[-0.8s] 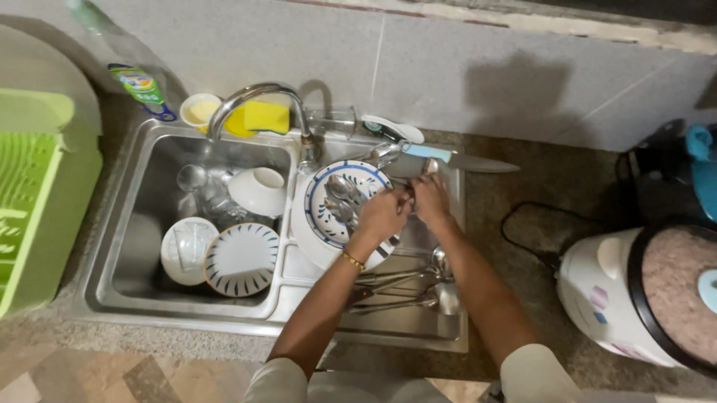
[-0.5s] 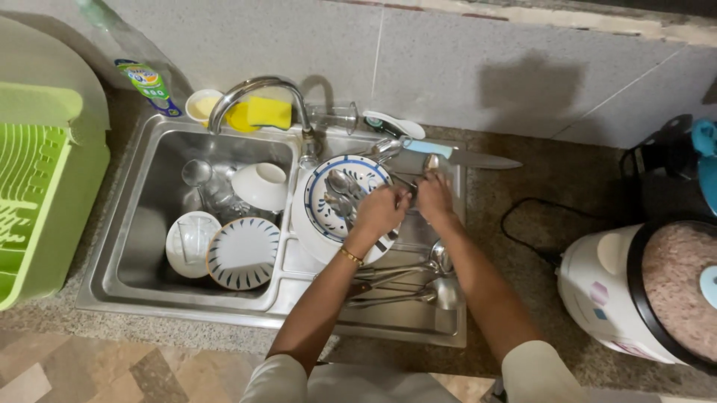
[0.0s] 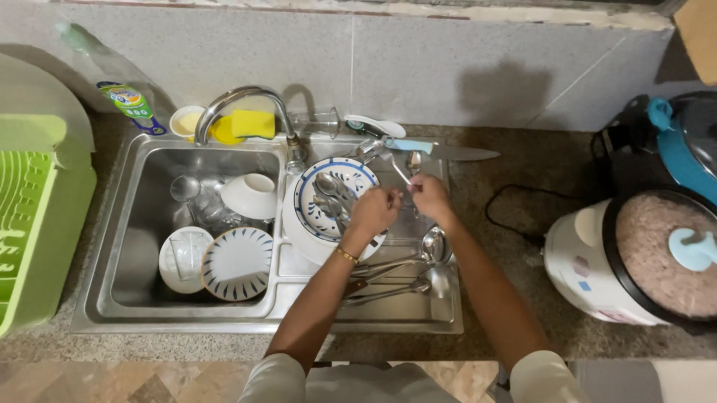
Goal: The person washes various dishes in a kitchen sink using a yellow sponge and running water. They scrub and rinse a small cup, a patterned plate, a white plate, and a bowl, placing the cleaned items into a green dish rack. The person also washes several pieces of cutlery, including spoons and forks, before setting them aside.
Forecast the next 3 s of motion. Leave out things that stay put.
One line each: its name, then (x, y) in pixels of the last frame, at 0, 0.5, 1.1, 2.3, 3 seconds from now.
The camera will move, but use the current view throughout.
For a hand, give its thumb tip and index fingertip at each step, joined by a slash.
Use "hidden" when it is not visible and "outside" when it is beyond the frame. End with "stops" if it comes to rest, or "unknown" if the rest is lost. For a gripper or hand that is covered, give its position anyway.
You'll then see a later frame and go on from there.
metal fork: (403, 175) (363, 194) (348, 215) (352, 199) (352, 199)
left hand: (396, 199)/(393, 201) (364, 196)/(360, 202) (349, 196)/(344, 210) (417, 204)/(414, 208) (416, 173)/(418, 177)
right hand: (411, 191)/(408, 187) (375, 201)/(372, 196) (357, 217)/(358, 214) (435, 210)/(433, 211) (421, 160)/(422, 156)

